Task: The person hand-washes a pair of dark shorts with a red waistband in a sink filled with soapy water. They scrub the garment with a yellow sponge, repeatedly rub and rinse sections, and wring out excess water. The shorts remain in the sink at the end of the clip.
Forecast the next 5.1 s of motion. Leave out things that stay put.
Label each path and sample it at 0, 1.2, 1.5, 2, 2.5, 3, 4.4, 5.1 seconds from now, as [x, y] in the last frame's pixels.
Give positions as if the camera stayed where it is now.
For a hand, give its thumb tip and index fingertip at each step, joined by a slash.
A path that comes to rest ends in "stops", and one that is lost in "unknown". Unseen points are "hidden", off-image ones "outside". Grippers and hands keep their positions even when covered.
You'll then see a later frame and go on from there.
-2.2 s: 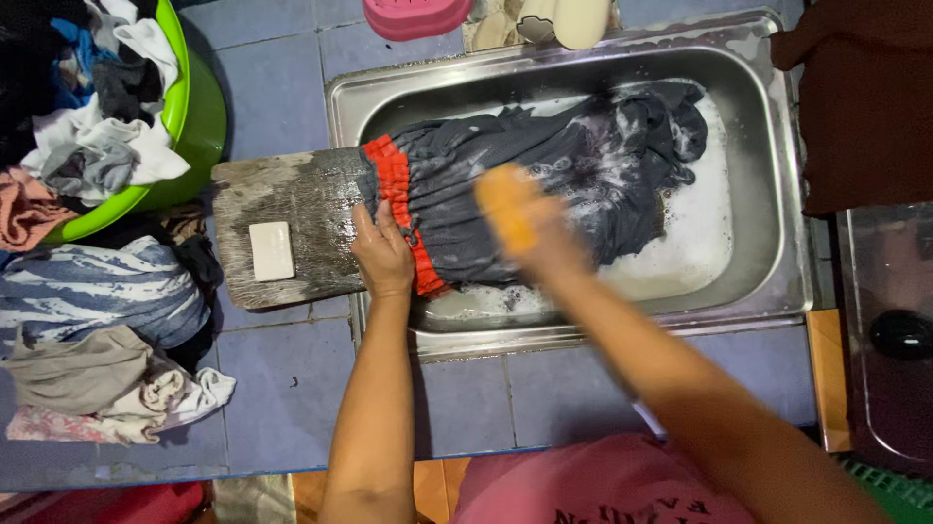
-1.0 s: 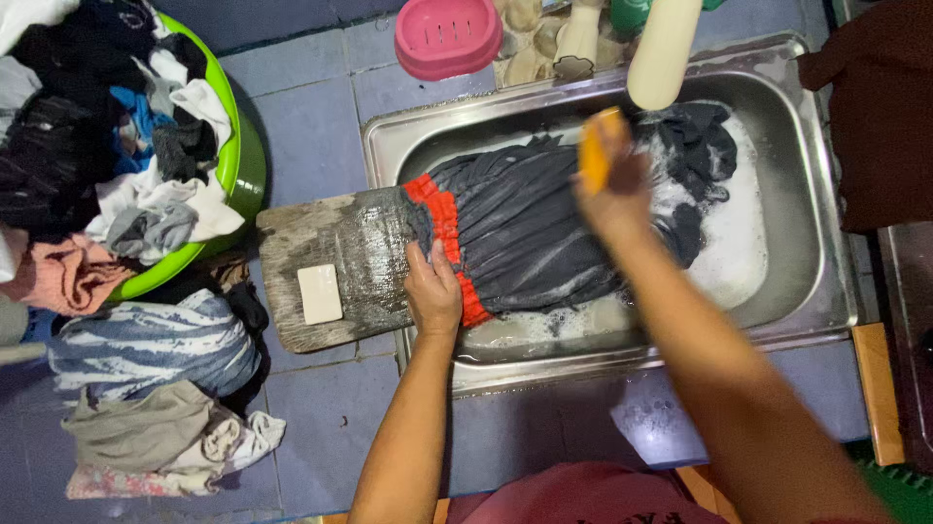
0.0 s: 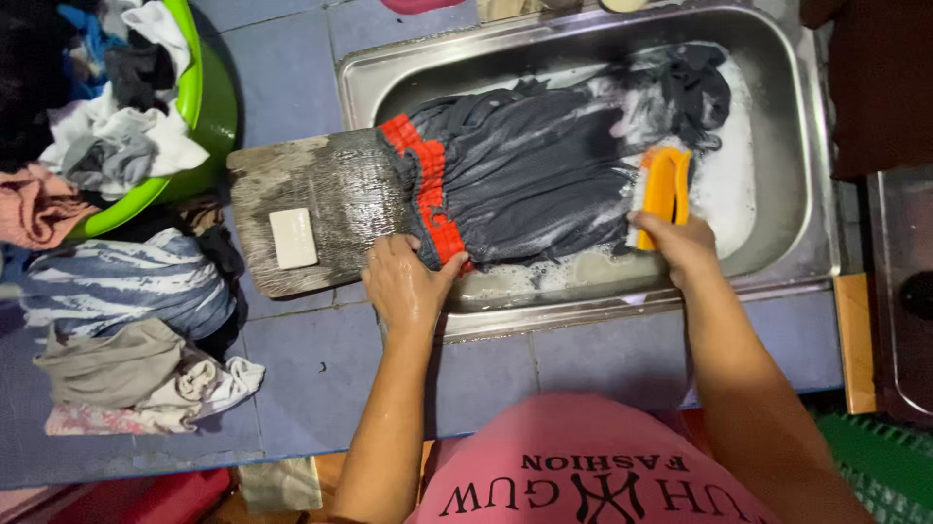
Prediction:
yellow-orange scrub brush: [662, 196] [633, 144] [441, 206] [441, 174] [446, 206] [702, 182] [737, 235] [737, 235]
left hand: [461, 256]/[414, 246] [393, 193]/[377, 189] [398, 190]/[386, 192] [399, 188]/[386, 191] [402, 188]/[387, 190] [410, 201]/[378, 199] [455, 262]/[452, 248] [421, 229]/[425, 211]
right hand: [633, 217]/[649, 211] [609, 183]/[626, 130] [446, 257]/[449, 198] [451, 238]/[456, 184] [453, 257]/[452, 205] [673, 192]/[738, 158] [687, 169]/[684, 150] [687, 160]/[658, 141]

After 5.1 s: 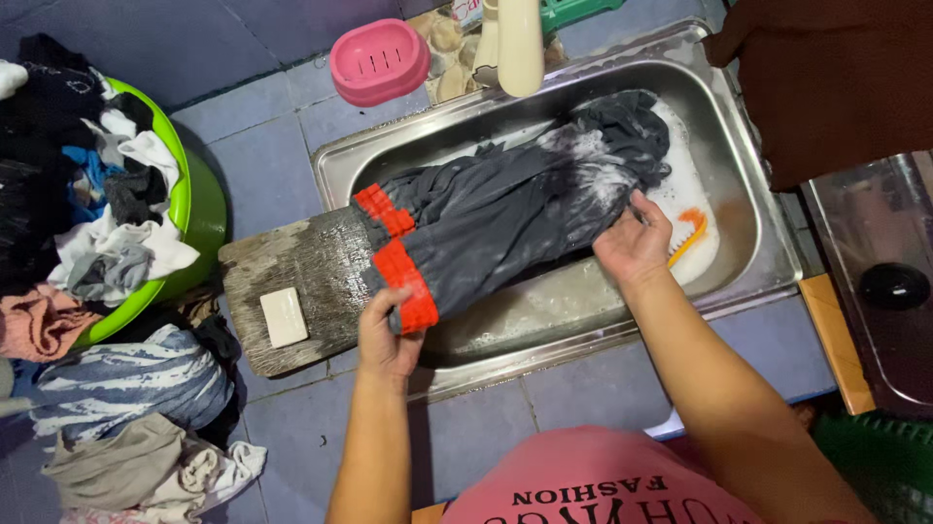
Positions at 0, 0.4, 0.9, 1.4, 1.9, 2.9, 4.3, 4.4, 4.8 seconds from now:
dark gray shorts with red waistband: [510, 204] [507, 177] [489, 150] [508, 208] [521, 207] [516, 204] [503, 203] stops
yellow-orange scrub brush: [687, 237] [687, 237] [687, 237] [687, 237] [687, 237] [668, 245] [563, 185] [536, 191] [574, 181]
left hand: [403, 281]/[407, 265] [386, 208]/[391, 191] [343, 160]/[342, 145] [369, 252]/[347, 240] [477, 295]/[464, 267] [498, 247]/[460, 218] [424, 291]/[411, 295] stops
right hand: [635, 189]/[609, 177] [631, 141]/[613, 128] [646, 88]/[651, 90] [616, 221]/[614, 231] [536, 285]/[526, 306] [648, 247]/[707, 239] [552, 200]/[567, 171] [537, 213]/[555, 181] [564, 200]/[593, 159]

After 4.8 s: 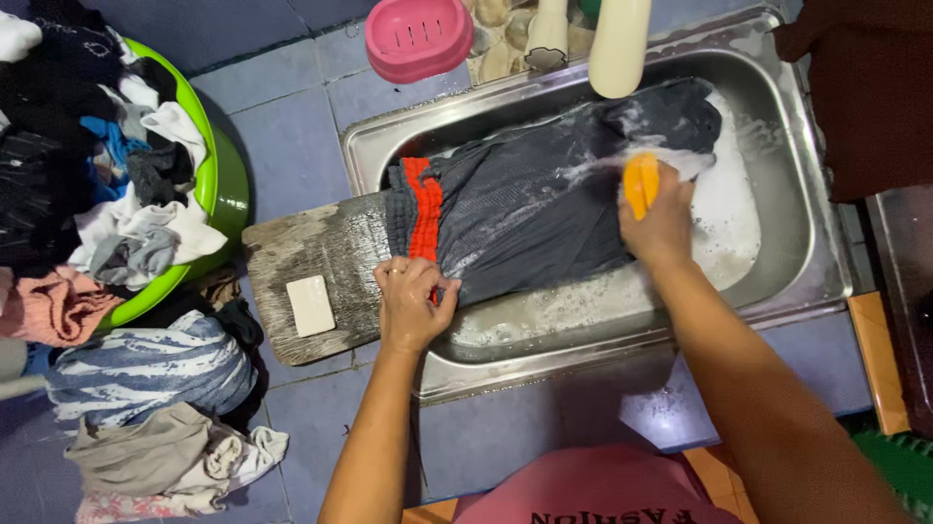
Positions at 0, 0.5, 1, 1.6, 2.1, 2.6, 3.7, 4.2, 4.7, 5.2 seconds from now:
dark gray shorts with red waistband: [547, 192] [556, 198] [549, 199] [545, 190] [524, 200] [525, 200] [540, 205] [566, 169] [565, 184] [538, 183]
yellow-orange scrub brush: [640, 185] [687, 181] [758, 264] [804, 282] stops
left hand: [456, 284]/[441, 290] [463, 289]/[452, 287] [586, 263]/[619, 230] [455, 235]/[459, 216] [430, 277]/[433, 266] [436, 272]/[434, 263] [454, 275]/[451, 266] [491, 188]/[491, 167] [512, 202]/[492, 162] [521, 204]/[496, 188]
right hand: [609, 196]/[645, 153] [644, 191]/[684, 147] [704, 246]/[755, 207] [663, 204]/[709, 181] [583, 161]/[576, 98] [585, 237]/[591, 240] [633, 202]/[619, 198] [677, 150]/[686, 86] [699, 136]/[700, 88] [575, 199]/[599, 164]

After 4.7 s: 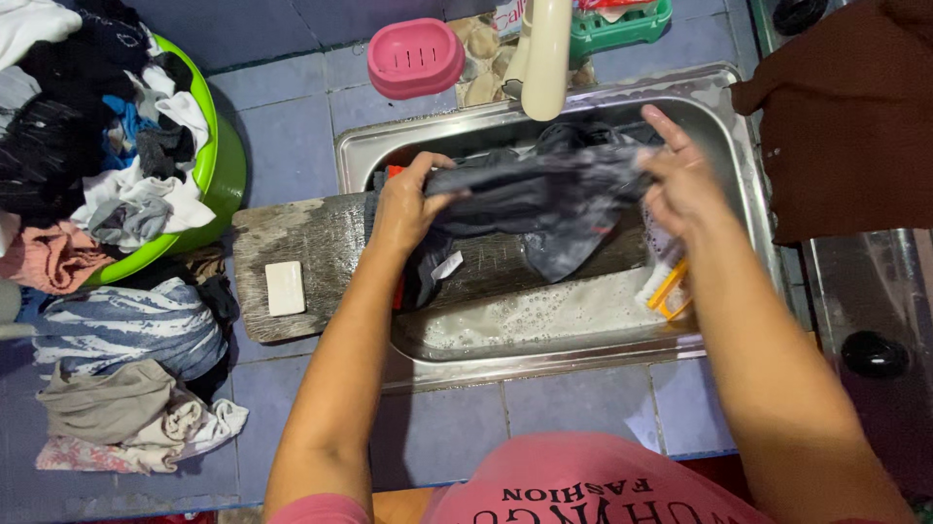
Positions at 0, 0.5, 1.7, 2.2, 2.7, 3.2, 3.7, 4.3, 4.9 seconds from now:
dark gray shorts with red waistband: [525, 196] [505, 196] [499, 203] [498, 207] [500, 203] stops
yellow-orange scrub brush: [666, 287] [666, 287] [666, 287] [666, 287] [666, 287] [658, 253] [453, 245] [547, 214] [592, 145]
left hand: [464, 197]/[450, 161] [483, 209]/[462, 192] [481, 310]/[482, 304] [553, 296]/[564, 308] [461, 239]/[461, 222] [453, 244]/[455, 221] [440, 240]/[434, 206] stops
right hand: [634, 159]/[641, 120] [533, 211]/[559, 183] [591, 289]/[594, 294] [554, 286]/[547, 304] [552, 254]/[574, 214] [629, 278]/[682, 242] [463, 266]/[483, 213] [570, 209]/[564, 211] [586, 153]/[620, 113]

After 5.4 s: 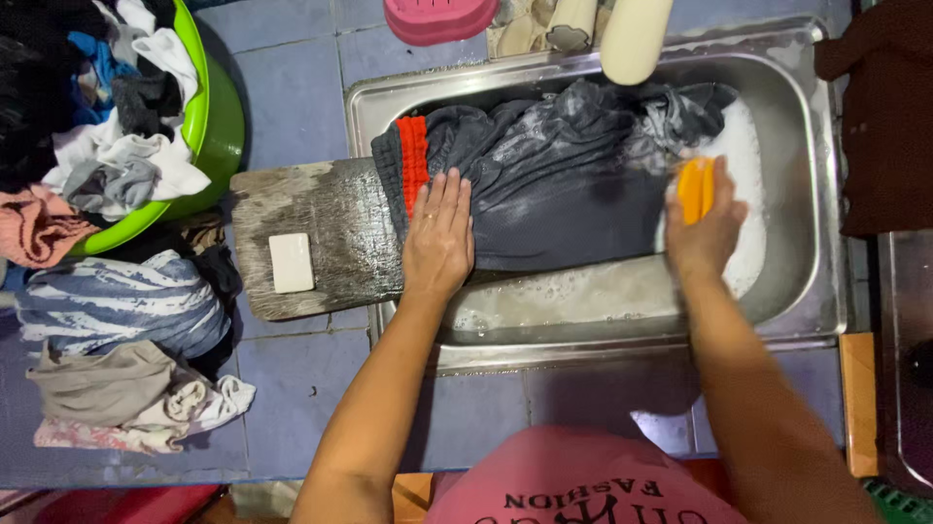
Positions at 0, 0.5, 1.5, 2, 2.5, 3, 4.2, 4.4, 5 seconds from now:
dark gray shorts with red waistband: [539, 178] [541, 180] [532, 191] [532, 181] [531, 187] [534, 191] [547, 185] [547, 182] [559, 183]
yellow-orange scrub brush: [695, 189] [673, 150] [677, 258] [663, 184] [645, 131] [645, 151] [715, 181] stops
left hand: [467, 219]/[463, 179] [473, 221]/[474, 197] [477, 275]/[478, 251] [463, 265]/[462, 257] [465, 267]/[463, 259] [465, 266]/[463, 258] [529, 230]/[528, 190] stops
right hand: [667, 184]/[721, 144] [649, 169]/[697, 121] [654, 276]/[697, 232] [640, 199]/[684, 144] [615, 137]/[646, 96] [613, 164]/[648, 110] [668, 234]/[653, 226] [680, 218]/[623, 217] [783, 258]/[772, 236]

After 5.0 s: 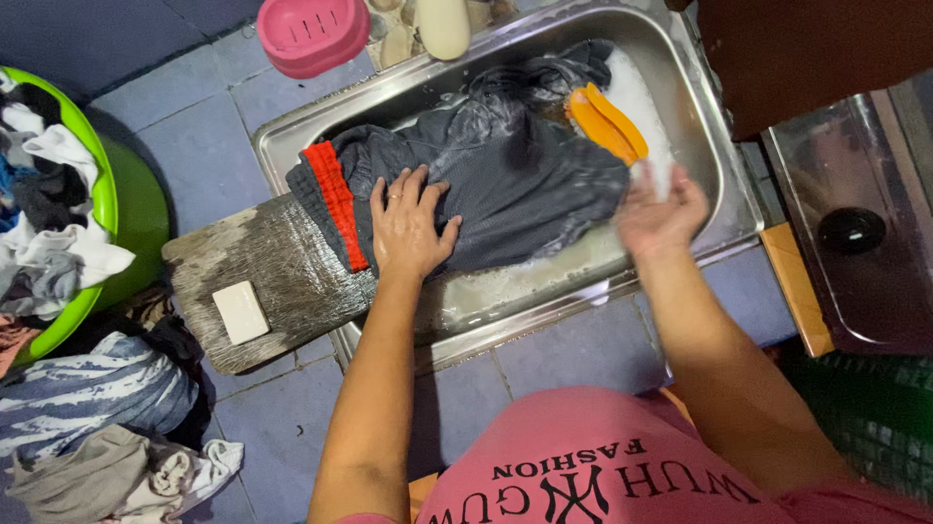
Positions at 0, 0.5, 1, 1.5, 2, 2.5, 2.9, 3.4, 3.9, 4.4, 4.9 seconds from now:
dark gray shorts with red waistband: [474, 172] [469, 175] [454, 172] [444, 176] [437, 177] [442, 174] [440, 178] [439, 184] [443, 189] [444, 185] [429, 183]
yellow-orange scrub brush: [606, 125] [606, 125] [606, 125] [591, 125] [516, 117] [531, 96] [551, 142] [557, 154] [557, 161] [613, 148] [613, 148]
left hand: [457, 222]/[442, 186] [467, 219]/[446, 189] [494, 210]/[499, 192] [416, 226]/[408, 227] [415, 227]/[405, 228] [417, 225]/[411, 225] [420, 226]/[410, 229] [421, 229]/[413, 232] [422, 232]/[412, 234] [425, 227]/[410, 211] [407, 223]/[394, 190]
right hand: [683, 180]/[673, 164] [608, 218]/[617, 223] [485, 215]/[495, 215] [578, 157]/[604, 119] [512, 148]/[522, 83] [520, 131]/[528, 79] [543, 165]/[561, 114] [552, 180]/[567, 129] [555, 185]/[568, 139] [524, 212]/[540, 156] [501, 193]/[497, 154]

